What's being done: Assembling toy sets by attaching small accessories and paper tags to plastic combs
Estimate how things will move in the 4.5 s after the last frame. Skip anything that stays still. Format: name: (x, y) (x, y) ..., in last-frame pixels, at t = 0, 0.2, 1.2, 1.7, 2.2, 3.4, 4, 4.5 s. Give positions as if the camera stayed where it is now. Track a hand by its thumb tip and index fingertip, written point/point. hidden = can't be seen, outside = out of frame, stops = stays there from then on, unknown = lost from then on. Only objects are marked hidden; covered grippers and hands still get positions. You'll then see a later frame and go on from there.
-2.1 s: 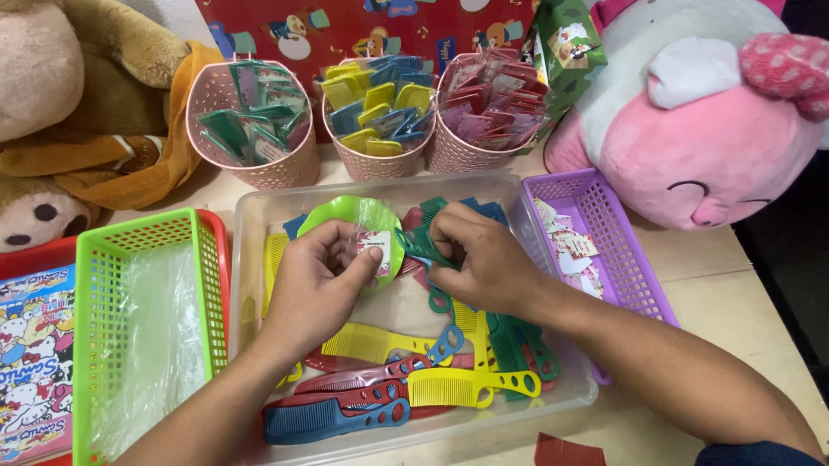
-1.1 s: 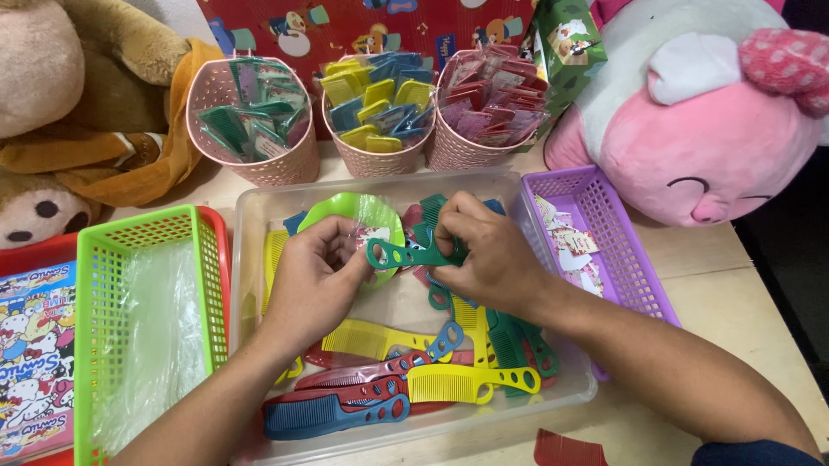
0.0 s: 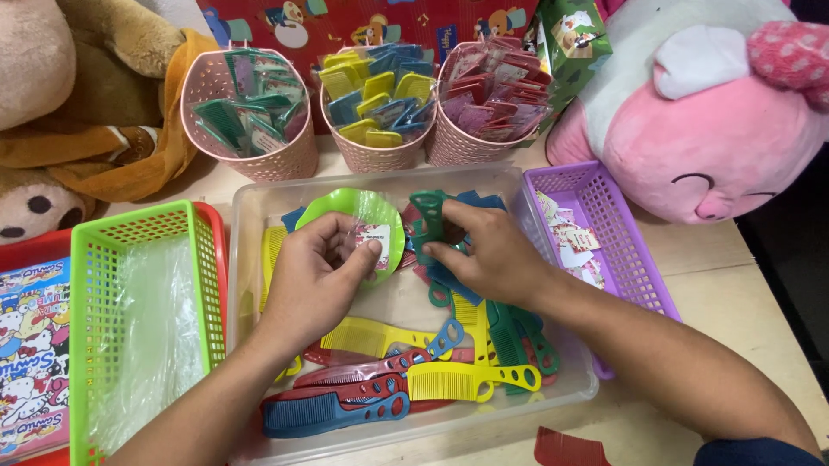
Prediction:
green plastic comb: (431, 230) (438, 223) (436, 214) (433, 230) (435, 234) (457, 230) (445, 206) (482, 165)
clear plastic sleeve with paper tag: (372, 243) (372, 242) (371, 243) (371, 244) (372, 243) (373, 244) (374, 242) (392, 272)
left hand: (375, 245)/(375, 240) (374, 244)/(376, 238) (374, 244)/(375, 237) (374, 246)/(375, 238) (375, 246)/(376, 239) (376, 246)/(378, 241) (378, 243)/(378, 248) (393, 262)/(392, 273)
right hand: (430, 245)/(428, 234) (435, 230)/(420, 218) (436, 227)/(416, 203) (434, 215)/(439, 239) (439, 238)/(424, 238) (463, 224)/(446, 222) (450, 209)/(439, 203) (484, 170)/(483, 166)

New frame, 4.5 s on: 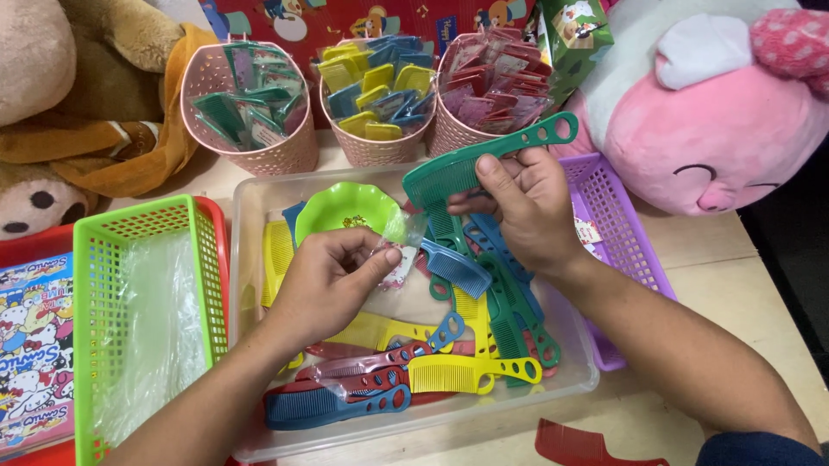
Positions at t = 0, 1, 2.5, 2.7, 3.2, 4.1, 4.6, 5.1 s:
green plastic comb: (482, 158) (454, 184) (426, 198) (429, 195) (425, 195) (420, 217) (412, 230) (408, 241)
left hand: (394, 255)/(393, 266) (397, 256)/(398, 268) (399, 262)/(397, 266) (405, 273)/(402, 263) stops
right hand: (484, 162)/(483, 159) (453, 187)/(456, 186) (429, 205)/(432, 210) (432, 201)/(436, 201) (432, 211)/(470, 113) (441, 199)/(459, 128) (444, 193)/(447, 148) (447, 189)/(451, 157)

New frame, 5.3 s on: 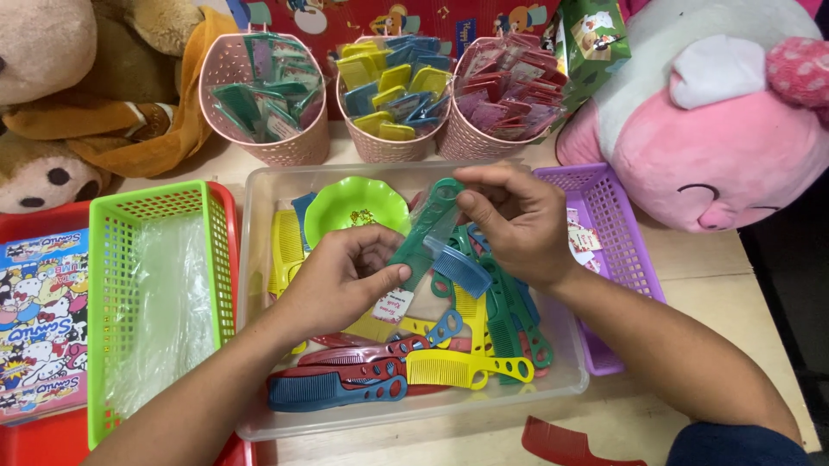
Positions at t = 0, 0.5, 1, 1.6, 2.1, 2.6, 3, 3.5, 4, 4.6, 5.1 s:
green plastic comb: (417, 243) (420, 246) (423, 243) (419, 260) (430, 242) (414, 262) (417, 260) (415, 265) (417, 266) (407, 261) (410, 269)
clear plastic sleeve with paper tag: (407, 268) (413, 260) (418, 254) (418, 256) (430, 238) (414, 260) (417, 255) (415, 260) (417, 261) (408, 255) (410, 260)
left hand: (405, 273)/(411, 255) (406, 272)/(411, 256) (406, 272)/(411, 255) (405, 270)/(411, 260) (405, 258)/(401, 232) (395, 240)/(409, 223) (397, 222)/(409, 220) (399, 223)/(403, 227) (398, 222)/(404, 227) (398, 224)/(395, 229) (394, 226)/(404, 221)
right hand: (461, 193)/(460, 170) (472, 189)/(478, 150) (462, 188)/(464, 204) (444, 216)/(448, 209) (439, 217)/(442, 231) (429, 231)/(432, 191) (429, 214)/(424, 205) (419, 223)/(417, 204) (417, 233)/(414, 213) (418, 230)/(418, 221) (422, 220)/(420, 219)

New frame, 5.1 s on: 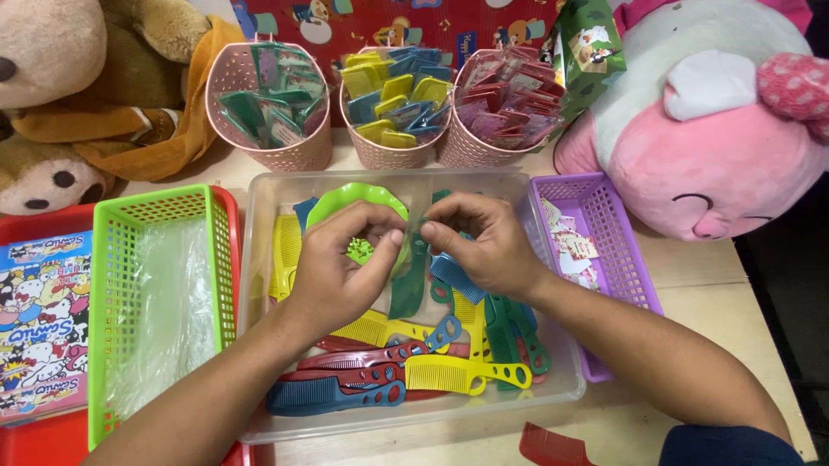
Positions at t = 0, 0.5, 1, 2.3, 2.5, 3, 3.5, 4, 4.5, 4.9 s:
green plastic comb: (409, 274) (399, 278) (387, 289) (361, 305) (362, 309) (355, 323) (362, 319) (360, 316) (360, 321) (355, 324)
clear plastic sleeve with paper tag: (409, 265) (402, 271) (390, 282) (369, 293) (370, 299) (360, 319) (401, 271) (366, 311) (366, 316) (362, 321)
left hand: (395, 232)/(404, 227) (408, 228)/(410, 222) (410, 230)/(412, 230) (409, 240)/(414, 239) (417, 251)/(420, 251) (425, 281)/(430, 284) (428, 277)/(437, 270) (424, 268)/(432, 269) (426, 274)/(430, 280) (428, 274)/(434, 276)
right hand: (422, 227)/(420, 226) (416, 236)/(427, 239) (419, 242)/(423, 230) (441, 222)/(440, 219) (435, 239)/(421, 245) (436, 266)/(429, 267) (434, 253)/(439, 255) (433, 243)/(430, 216) (438, 255)/(422, 258) (432, 254)/(434, 256)

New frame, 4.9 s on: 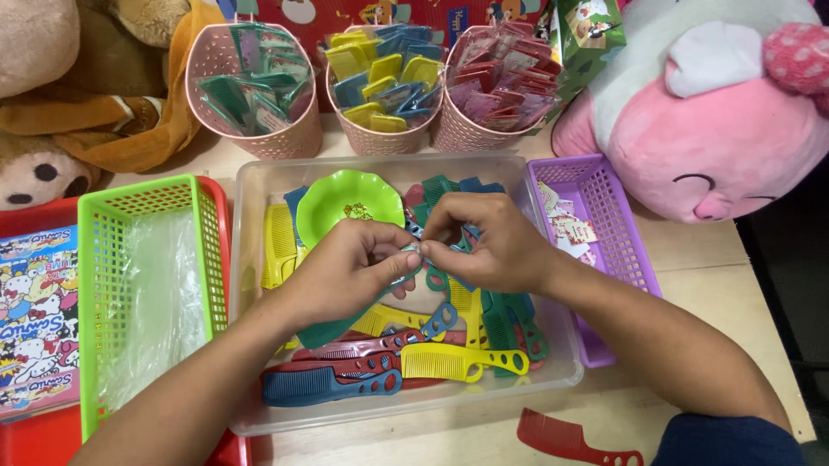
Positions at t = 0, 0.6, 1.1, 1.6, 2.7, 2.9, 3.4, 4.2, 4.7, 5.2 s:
green plastic comb: (347, 316) (345, 310) (386, 265) (389, 271) (317, 315) (319, 294) (294, 258) (291, 301) stops
clear plastic sleeve with paper tag: (354, 312) (352, 305) (395, 258) (394, 267) (314, 330) (322, 288) (300, 254) (270, 338) stops
left hand: (421, 263)/(427, 264) (412, 254)/(418, 266) (417, 260)/(423, 250) (403, 239)/(424, 264) (354, 253)/(364, 241) (337, 249)/(348, 238) (323, 237)/(335, 233) (318, 238)/(324, 241) (315, 237)/(322, 239) (313, 233)/(319, 236)
right hand: (424, 242)/(426, 245) (426, 238)/(408, 232) (421, 246)/(429, 253) (428, 244)/(416, 247) (352, 233)/(363, 242) (335, 236)/(349, 246) (331, 227)/(343, 245) (351, 236)/(365, 230) (358, 228)/(370, 218) (355, 222)/(346, 217)

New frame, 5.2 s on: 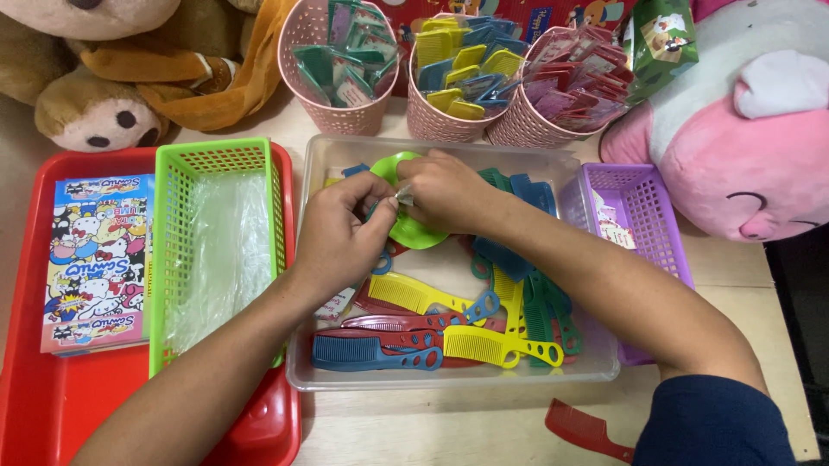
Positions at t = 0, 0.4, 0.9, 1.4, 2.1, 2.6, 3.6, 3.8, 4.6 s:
green plastic comb: (359, 268) (359, 269) (378, 272) (446, 301) (442, 297) (429, 311) (417, 328) (426, 316) (436, 282)
clear plastic sleeve with paper tag: (341, 298) (341, 298) (376, 277) (448, 296) (444, 293) (433, 303) (421, 319) (428, 312) (417, 340)
left hand: (390, 205)/(394, 208) (388, 204)/(393, 207) (392, 195)/(400, 200) (464, 224)/(471, 224) (467, 227)/(475, 227) (464, 229)/(469, 235) (459, 238)/(466, 250) (453, 229)/(462, 235) (470, 241)/(473, 240)
right hand: (411, 202)/(403, 196) (400, 203)/(398, 198) (440, 198)/(441, 210) (480, 226)/(476, 233) (475, 221)/(470, 221) (473, 232)/(472, 225) (469, 243)/(473, 241) (471, 236)/(471, 236) (478, 237)/(476, 242)

